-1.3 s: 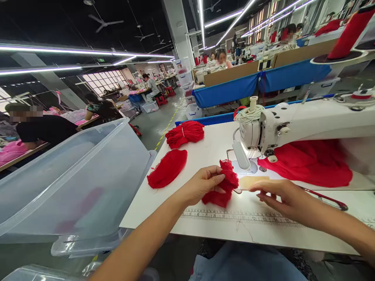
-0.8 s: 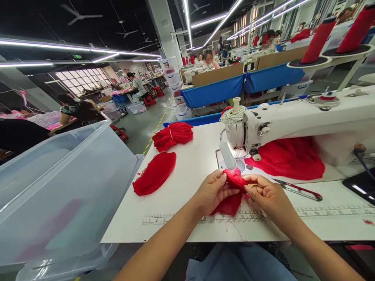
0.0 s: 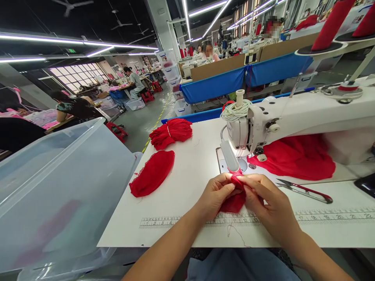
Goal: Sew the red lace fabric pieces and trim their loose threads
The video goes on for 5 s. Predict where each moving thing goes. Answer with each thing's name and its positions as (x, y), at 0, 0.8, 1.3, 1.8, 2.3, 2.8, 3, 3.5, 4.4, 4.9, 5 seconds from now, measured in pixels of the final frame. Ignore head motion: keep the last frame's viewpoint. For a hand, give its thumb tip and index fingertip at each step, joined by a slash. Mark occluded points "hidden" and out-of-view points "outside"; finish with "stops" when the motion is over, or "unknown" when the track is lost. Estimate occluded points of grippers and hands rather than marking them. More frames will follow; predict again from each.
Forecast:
red lace fabric piece: (235, 195) (233, 192) (229, 190) (235, 193) (247, 204) (239, 209) (261, 227) (162, 237) (236, 219) (239, 206) (238, 205)
left hand: (241, 184)/(240, 183) (232, 173)/(234, 176) (220, 167)/(227, 171) (231, 174)/(238, 177) (227, 183)/(229, 184) (245, 212)/(241, 211) (209, 185)/(207, 192) (163, 191)/(167, 194) (229, 178)/(222, 185) (239, 168)/(238, 167) (238, 168)/(240, 167)
right hand: (249, 189)/(236, 180) (243, 185)/(241, 180) (236, 187)/(239, 184) (249, 181)/(246, 180) (257, 190)/(256, 194) (267, 233)/(246, 220) (281, 212)/(264, 197) (235, 216)/(230, 196) (252, 196)/(244, 189) (256, 177)/(248, 174) (252, 176)/(248, 173)

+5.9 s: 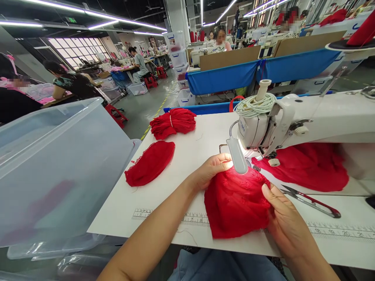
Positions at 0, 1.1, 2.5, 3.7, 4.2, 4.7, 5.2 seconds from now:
red lace fabric piece: (237, 202) (236, 208) (239, 209) (236, 208) (241, 210) stops
red-handled thread snips: (312, 202) (312, 202) (267, 196) (265, 221) (267, 195) stops
left hand: (236, 165)/(240, 163) (245, 178)/(244, 177) (247, 182)/(246, 176) (246, 181)/(242, 174) (246, 181)/(244, 175) (247, 183)/(242, 179) (249, 184)/(243, 178)
right hand: (260, 182)/(257, 175) (256, 188)/(254, 195) (269, 204)/(261, 189) (255, 217)/(251, 221) (269, 199)/(260, 190) (273, 206)/(266, 188) (274, 205)/(268, 186)

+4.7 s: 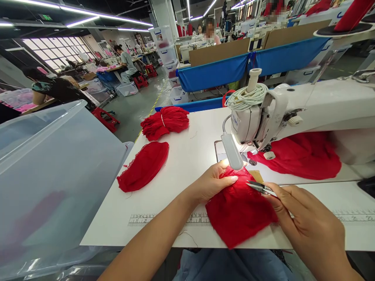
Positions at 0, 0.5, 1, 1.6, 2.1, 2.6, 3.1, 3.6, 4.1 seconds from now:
red lace fabric piece: (239, 208) (239, 208) (239, 209) (220, 224) (233, 218) (235, 208) (237, 209) (237, 207) (234, 204)
red-handled thread snips: (265, 190) (265, 190) (268, 188) (295, 201) (323, 216) stops
left hand: (244, 179)/(239, 175) (245, 180)/(240, 174) (245, 182)/(239, 178) (245, 199)/(242, 198) (233, 172)/(231, 170) (228, 162)/(226, 160) (235, 171)/(233, 165) (240, 180)/(239, 162) (238, 176)/(238, 163)
right hand: (271, 200)/(263, 182) (272, 198)/(265, 181) (274, 199)/(264, 188) (288, 208)/(288, 197) (268, 196)/(251, 185) (255, 184)/(249, 174) (260, 177)/(257, 174) (265, 175)/(261, 171) (255, 179)/(250, 173)

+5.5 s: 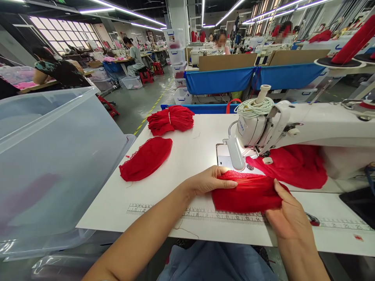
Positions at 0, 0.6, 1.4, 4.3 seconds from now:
red lace fabric piece: (246, 193) (275, 220) (301, 161) hidden
flat stack of red lace pieces: (146, 158) (146, 158) (146, 158) (150, 194)
left hand: (242, 186)/(238, 187) (250, 205)/(252, 203) (310, 184)/(310, 157) (173, 188)/(161, 182)
right hand: (270, 176)/(267, 172) (300, 212)/(287, 200) (323, 153)/(312, 154) (212, 226)/(207, 210)

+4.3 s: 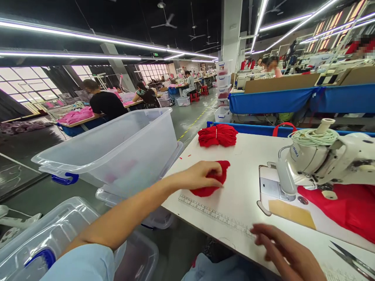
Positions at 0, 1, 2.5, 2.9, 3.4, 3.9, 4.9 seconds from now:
red lace fabric piece: (214, 175) (250, 220) (261, 236) (272, 239) (274, 239) (269, 241) (274, 243)
left hand: (225, 186)/(215, 179) (271, 230)/(260, 204) (277, 245)/(266, 240) outside/(258, 268) outside/(258, 277) (272, 207)/(266, 224) (299, 263)/(269, 254)
right hand: (255, 229)/(249, 217) (264, 215)/(258, 207) (283, 206)/(281, 209) (277, 198)/(281, 209) (272, 196)/(277, 208) (269, 198)/(265, 210) (276, 199)/(275, 215)

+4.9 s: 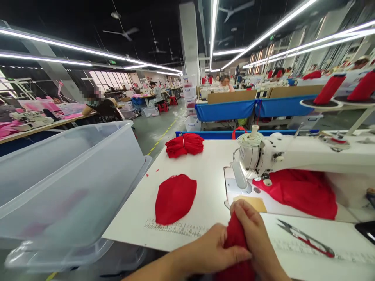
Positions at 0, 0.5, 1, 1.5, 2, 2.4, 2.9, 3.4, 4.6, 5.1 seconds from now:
red lace fabric piece: (236, 244) (237, 236) (232, 232) (228, 232) (236, 230) (237, 229) (236, 216) (231, 208) (232, 208) (235, 209)
left hand: (254, 255)/(234, 257) (233, 198)/(227, 209) (233, 192)/(228, 204) (221, 182)/(216, 192) (234, 204)/(237, 205) (237, 202)/(237, 203) (231, 190)/(228, 199) (235, 189)/(229, 202) (226, 178)/(221, 186) (236, 184)/(228, 199)
right hand: (232, 200)/(235, 215) (245, 223)/(235, 217) (230, 215)/(227, 211) (228, 225)/(224, 222) (235, 214)/(229, 213) (234, 213)/(230, 211) (243, 211)/(235, 203) (230, 199)/(229, 198) (241, 211)/(234, 205) (240, 202)/(236, 196)

